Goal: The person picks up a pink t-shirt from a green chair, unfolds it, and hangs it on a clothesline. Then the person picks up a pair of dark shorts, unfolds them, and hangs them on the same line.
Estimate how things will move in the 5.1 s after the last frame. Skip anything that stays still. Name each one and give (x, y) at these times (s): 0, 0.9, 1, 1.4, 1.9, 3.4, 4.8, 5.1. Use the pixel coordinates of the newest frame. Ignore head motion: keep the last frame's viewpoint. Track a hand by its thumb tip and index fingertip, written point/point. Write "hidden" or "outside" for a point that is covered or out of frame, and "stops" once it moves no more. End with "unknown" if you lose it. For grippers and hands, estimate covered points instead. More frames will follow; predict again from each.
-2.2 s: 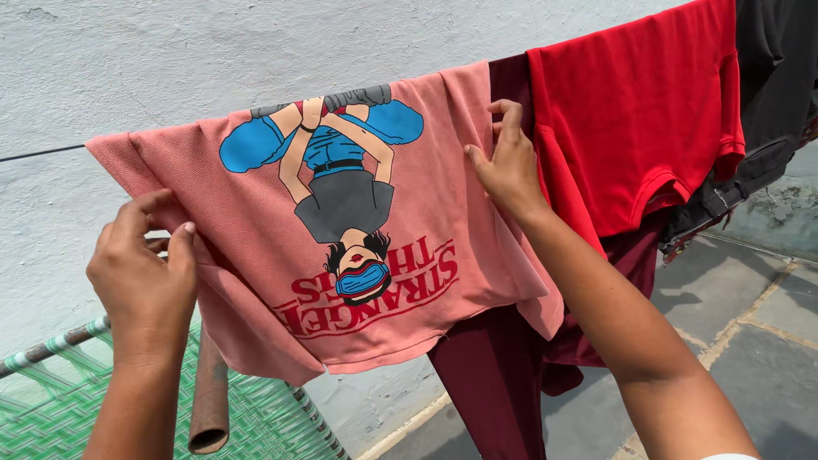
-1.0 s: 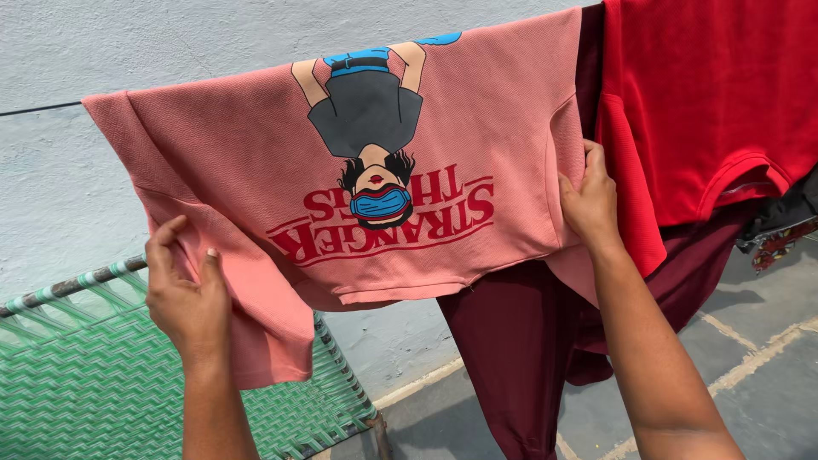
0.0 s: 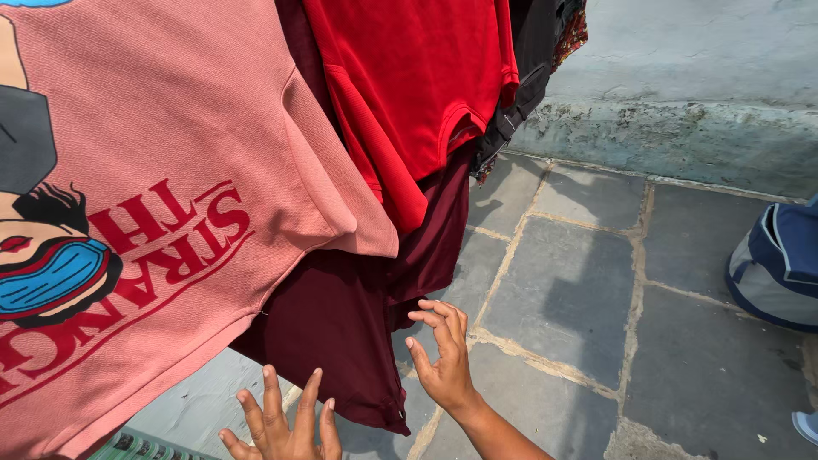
pink printed t-shirt: (128, 192) (72, 213) (94, 206) (91, 216) (163, 289) hidden hidden hidden
left hand: (330, 395)/(314, 375) (320, 362)/(305, 331) (316, 343)/(281, 319) (324, 351)/(288, 336) (345, 449)/(303, 424) unknown
right hand: (408, 339)/(413, 315) outside outside (313, 43)/(318, 21) (368, 382)/(370, 350) unknown

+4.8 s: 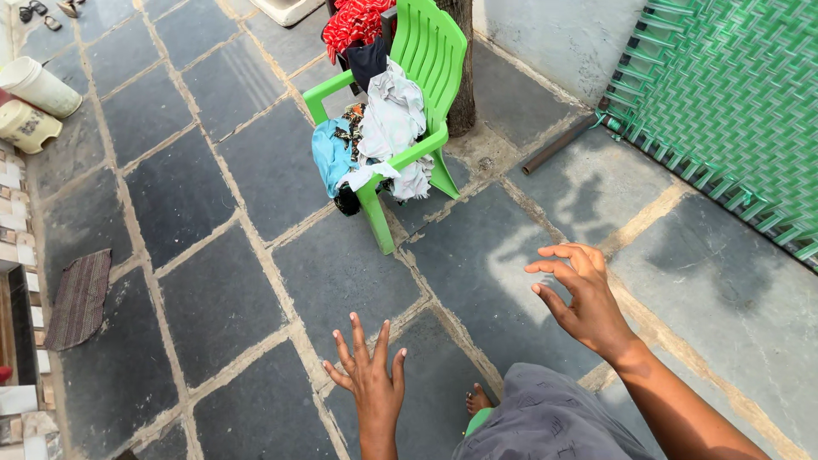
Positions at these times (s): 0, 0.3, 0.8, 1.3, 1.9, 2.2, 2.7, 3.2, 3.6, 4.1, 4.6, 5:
dark navy shorts: (367, 61) (367, 61) (367, 61) (367, 61) (330, 93) (327, 89) (308, 80) (311, 110) (310, 114) (300, 160) (214, 238) (196, 331)
left hand: (404, 351)/(388, 327) (358, 281)/(349, 259) (319, 184)/(311, 165) (315, 160)/(314, 149) (332, 119)/(328, 119) (328, 118)/(330, 117) (317, 119)/(323, 121) (297, 150)/(300, 143) (299, 162)/(301, 129) (295, 146)/(301, 137) (251, 264)/(278, 253) (286, 327)/(295, 330)
right hand: (534, 291)/(530, 273) (477, 239)/(478, 222) (417, 161)/(420, 150) (345, 178)/(365, 163) (331, 188)/(347, 180) (321, 172)/(335, 162) (310, 157)/(334, 152) (349, 174)/(355, 168) (348, 162)/(349, 157) (323, 231)/(345, 245) (249, 264)/(261, 267) (223, 358)/(233, 364)

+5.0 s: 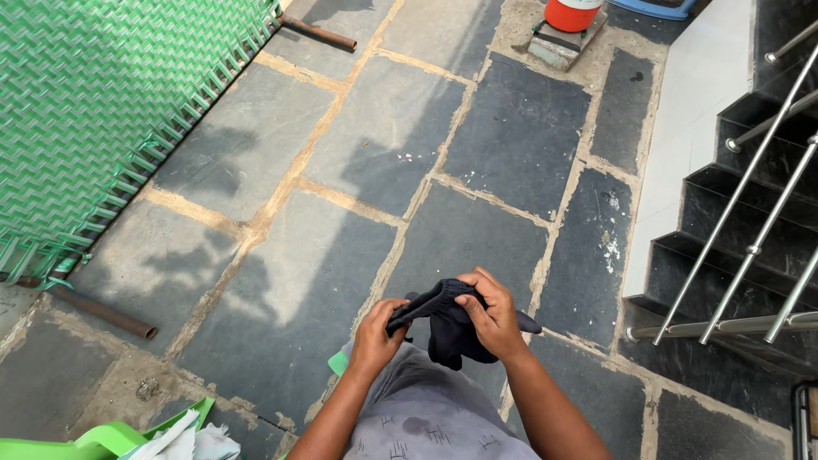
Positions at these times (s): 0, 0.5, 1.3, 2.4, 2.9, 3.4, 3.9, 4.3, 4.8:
dark navy shorts: (450, 322) (471, 186) (508, 1) outside outside outside outside outside outside
left hand: (407, 322)/(404, 303) (418, 219)/(413, 213) (464, 61)/(456, 55) outside outside outside outside outside outside
right hand: (456, 293)/(456, 289) (513, 191)/(519, 189) (529, 80)/(534, 63) outside outside outside outside outside outside

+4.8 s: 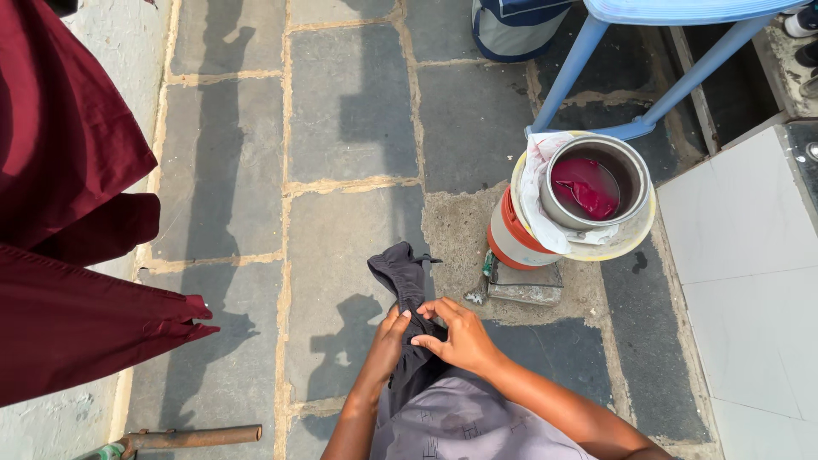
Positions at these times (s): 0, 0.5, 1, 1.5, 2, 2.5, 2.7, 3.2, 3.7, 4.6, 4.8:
dark navy shorts: (412, 319) (360, 216) (364, 154) (376, 81) (390, 8) outside outside outside outside outside outside
left hand: (405, 312)/(417, 301) (361, 224)/(373, 222) (364, 167)/(370, 159) (367, 81)/(376, 81) (376, 20)/(383, 19) outside outside outside outside outside outside
right hand: (419, 337)/(425, 313) (409, 212)/(411, 210) (368, 152)/(370, 141) (408, 69)/(408, 74) (384, 20)/(389, 8) outside outside outside outside outside outside

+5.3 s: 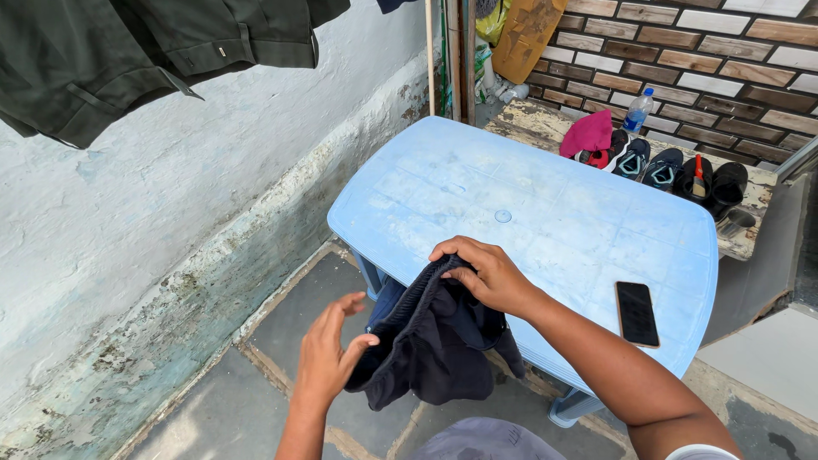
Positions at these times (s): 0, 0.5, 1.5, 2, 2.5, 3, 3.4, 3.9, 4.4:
dark navy shorts: (432, 342) (442, 349) (398, 368) (420, 356) (459, 334) (403, 352) (342, 419) outside outside
left hand: (381, 335)/(358, 299) (364, 346)/(360, 327) (350, 336)/(332, 320) (385, 358)/(381, 318) (437, 333)/(432, 330) (398, 343)/(390, 332) (306, 428)/(283, 411) outside outside
right hand: (453, 271)/(433, 259) (542, 217)/(531, 217) (447, 301)/(448, 291) (448, 291)/(441, 278) (472, 275)/(471, 259) (438, 382)/(436, 316) (398, 334)/(392, 325) (338, 423)/(332, 419) outside

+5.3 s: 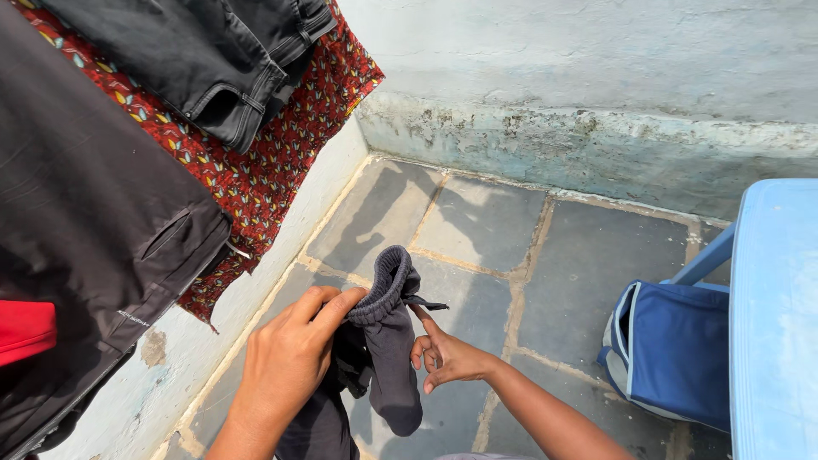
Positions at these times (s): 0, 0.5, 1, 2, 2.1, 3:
dark navy shorts: (371, 358) (447, 337) (530, 306) (575, 246) (580, 241) (506, 44)
left hand: (328, 324)/(359, 289) (448, 286)/(470, 258) (471, 267)/(505, 247) (507, 261)/(529, 214) (508, 256)/(531, 211) (443, 82)/(450, 36)
right hand: (418, 389)/(415, 303) (490, 311)/(495, 289) (634, 279)/(647, 258) (612, 240)/(669, 197) (604, 233)/(665, 189) (508, 51)/outside

